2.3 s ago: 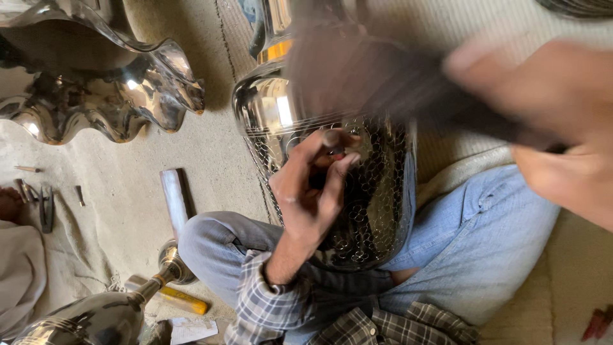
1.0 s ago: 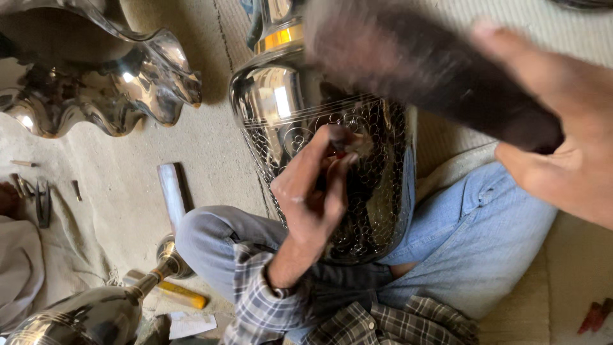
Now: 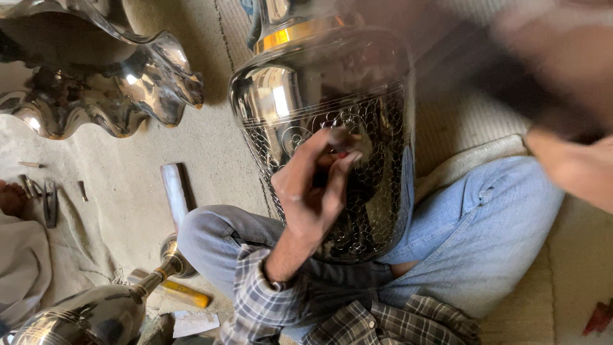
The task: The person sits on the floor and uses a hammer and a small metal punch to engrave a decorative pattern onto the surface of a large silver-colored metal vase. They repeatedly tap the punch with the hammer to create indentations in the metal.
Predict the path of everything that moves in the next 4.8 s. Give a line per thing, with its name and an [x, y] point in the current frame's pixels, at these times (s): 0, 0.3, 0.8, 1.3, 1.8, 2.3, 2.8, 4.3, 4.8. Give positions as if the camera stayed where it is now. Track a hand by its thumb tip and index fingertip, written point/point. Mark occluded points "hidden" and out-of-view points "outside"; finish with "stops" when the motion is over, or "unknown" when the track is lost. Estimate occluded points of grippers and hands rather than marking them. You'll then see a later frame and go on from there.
dark wooden mallet stick: [484, 62] [466, 113] [503, 196] [494, 212] [525, 190] [513, 168] [507, 119] [494, 189] [463, 135]
small metal punch with red band: [340, 149] [373, 141] [404, 168] [404, 171] [396, 148] [392, 144] [362, 136] [395, 144] [374, 145]
left hand: [339, 152]/[337, 130] [361, 150]/[370, 126] [364, 164]/[419, 159] [372, 170]/[425, 162] [377, 155]/[413, 134] [363, 149]/[401, 130] [362, 145]/[364, 112] [366, 154]/[404, 138] [351, 155]/[379, 130]
right hand: [521, 136]/[473, 73] [516, 162]/[502, 74] [476, 211]/[514, 183] [473, 224]/[522, 210] [472, 225]/[538, 190] [484, 207]/[519, 158] [511, 176]/[538, 154] [454, 223]/[494, 191] [508, 179]/[531, 146]

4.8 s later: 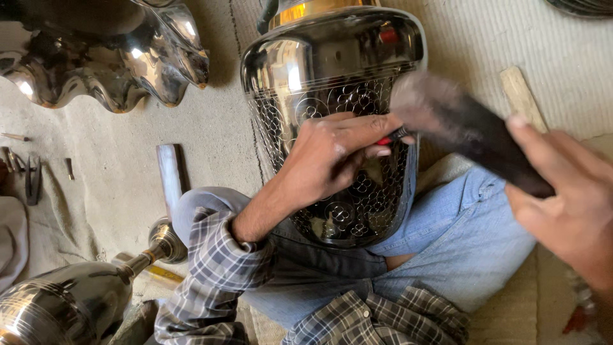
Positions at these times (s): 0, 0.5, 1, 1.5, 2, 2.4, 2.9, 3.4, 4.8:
dark wooden mallet stick: [476, 134] [435, 94] [486, 109] [535, 206] [541, 190] [541, 157] [469, 109] [404, 131] [447, 104]
small metal punch with red band: [391, 136] [338, 138] [350, 124] [417, 155] [408, 152] [398, 143] [359, 133] hidden [340, 125]
left hand: [365, 146]/[399, 119] [347, 146]/[336, 124] [360, 138]/[348, 100] [399, 167]/[445, 147] [372, 155]/[424, 146] [369, 149]/[413, 128] [355, 141]/[356, 112] [343, 158]/[313, 145] [351, 134]/[338, 97]
right hand: [518, 179]/[546, 147] [517, 135]/[468, 81] [500, 162]/[533, 88] [466, 227]/[551, 205] [474, 214]/[562, 181] [486, 199]/[560, 162] [511, 165]/[510, 85] [516, 136]/[389, 119] [521, 147]/[486, 78]

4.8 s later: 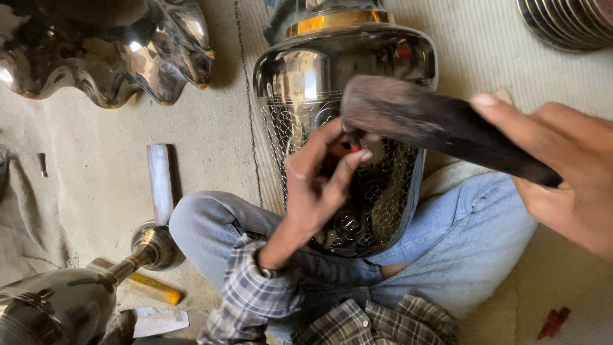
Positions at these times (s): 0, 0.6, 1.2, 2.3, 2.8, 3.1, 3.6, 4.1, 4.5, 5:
dark wooden mallet stick: [450, 127] [513, 222] [484, 197] [438, 120] [467, 123] [480, 141] [502, 185] [550, 197] [578, 127] [449, 114]
small metal punch with red band: [352, 141] [416, 170] [408, 172] [337, 146] [357, 145] [384, 150] [411, 161] [414, 165] [381, 140] [330, 136]
left hand: [361, 151]/[354, 115] [395, 172]/[447, 164] [387, 168]/[429, 162] [350, 152]/[324, 121] [363, 152]/[354, 122] [373, 159]/[392, 136] [385, 161]/[428, 150] [388, 165]/[433, 154] [373, 148]/[390, 115] [346, 141]/[320, 110]
right hand: [515, 171]/[489, 107] [466, 246]/[530, 221] [482, 224]/[508, 203] [505, 147]/[463, 97] [513, 145]/[493, 102] [514, 187]/[526, 124] [491, 220]/[537, 183] [499, 213]/[540, 197] [518, 189]/[546, 155] [520, 159]/[484, 98]

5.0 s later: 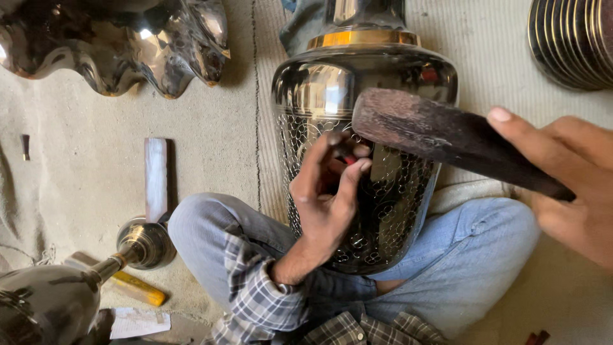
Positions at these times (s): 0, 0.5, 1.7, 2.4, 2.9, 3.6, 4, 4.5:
dark wooden mallet stick: [460, 142] [448, 132] [496, 113] [494, 193] [491, 213] [502, 220] [474, 176] [458, 145]
small metal punch with red band: [346, 154] [356, 163] [386, 148] [421, 180] [432, 169] [425, 186] [364, 141] hidden
left hand: [361, 161]/[340, 127] [366, 167]/[353, 148] [384, 162]/[386, 130] [385, 176]/[438, 166] [404, 171]/[452, 160] [387, 176]/[446, 177] [373, 157]/[362, 122] [370, 162]/[359, 144]
right hand: [525, 193]/[498, 131] [511, 168]/[473, 126] [548, 172]/[507, 113] [511, 233]/[536, 200] [460, 253]/[516, 210] [479, 245]/[537, 227] [493, 213]/[516, 168] [525, 178]/[495, 130]

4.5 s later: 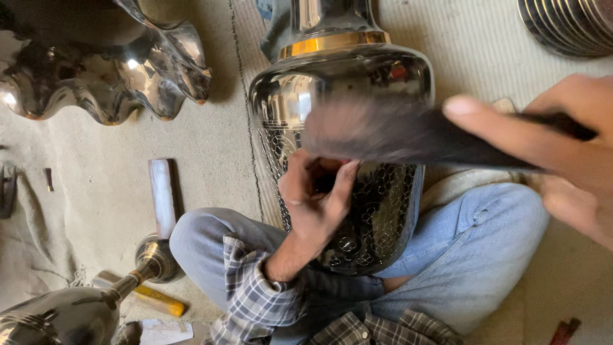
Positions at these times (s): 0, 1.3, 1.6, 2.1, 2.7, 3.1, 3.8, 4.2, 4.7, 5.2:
dark wooden mallet stick: [441, 134] [532, 213] [504, 215] [546, 238] [493, 203] [491, 178] [572, 215] [518, 205] [556, 236] [598, 270]
small metal punch with red band: hidden [417, 191] [426, 172] [423, 188] [418, 172] [405, 160] [294, 131] [224, 277] [312, 324] outside
left hand: [352, 161]/[337, 145] [377, 190]/[435, 182] [402, 178]/[453, 164] [387, 191]/[430, 181] [379, 173]/[429, 165] [381, 162]/[424, 143] [304, 145]/[293, 103] [236, 276]/[222, 260] [319, 329]/[310, 323] outside/[347, 344]
right hand: [517, 160]/[473, 115] [468, 239]/[512, 217] [457, 252]/[512, 213] [475, 238]/[541, 226] [491, 244]/[549, 219] [507, 221]/[540, 175] [500, 242]/[581, 213] [470, 245]/[496, 225] [482, 270]/[512, 261] [494, 291]/[527, 287]

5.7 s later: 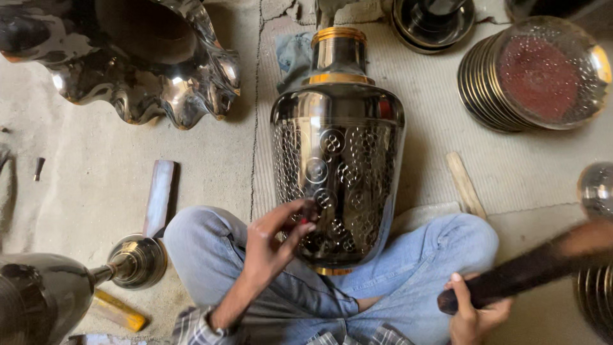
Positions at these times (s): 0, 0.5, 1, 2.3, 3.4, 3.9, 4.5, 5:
dark wooden mallet stick: [532, 268] [510, 249] [527, 249] [466, 252] [436, 188] [408, 143] [390, 165] [477, 199]
small metal punch with red band: [306, 215] [367, 167] [378, 177] [394, 192] [372, 178] [342, 172] [364, 175] [382, 178]
left hand: [312, 226]/[309, 200] [369, 185]/[377, 148] [367, 187]/[389, 162] [380, 201]/[416, 188] [353, 184]/[379, 163] [345, 179]/[339, 152] [334, 183]/[320, 171] [375, 188]/[392, 170]
right hand: [458, 278]/[478, 281] [444, 273]/[471, 254] [476, 251]/[535, 236] [426, 270]/[470, 247] [462, 222]/[460, 176] [456, 180]/[433, 122] [451, 194]/[395, 150] [453, 236]/[484, 197]

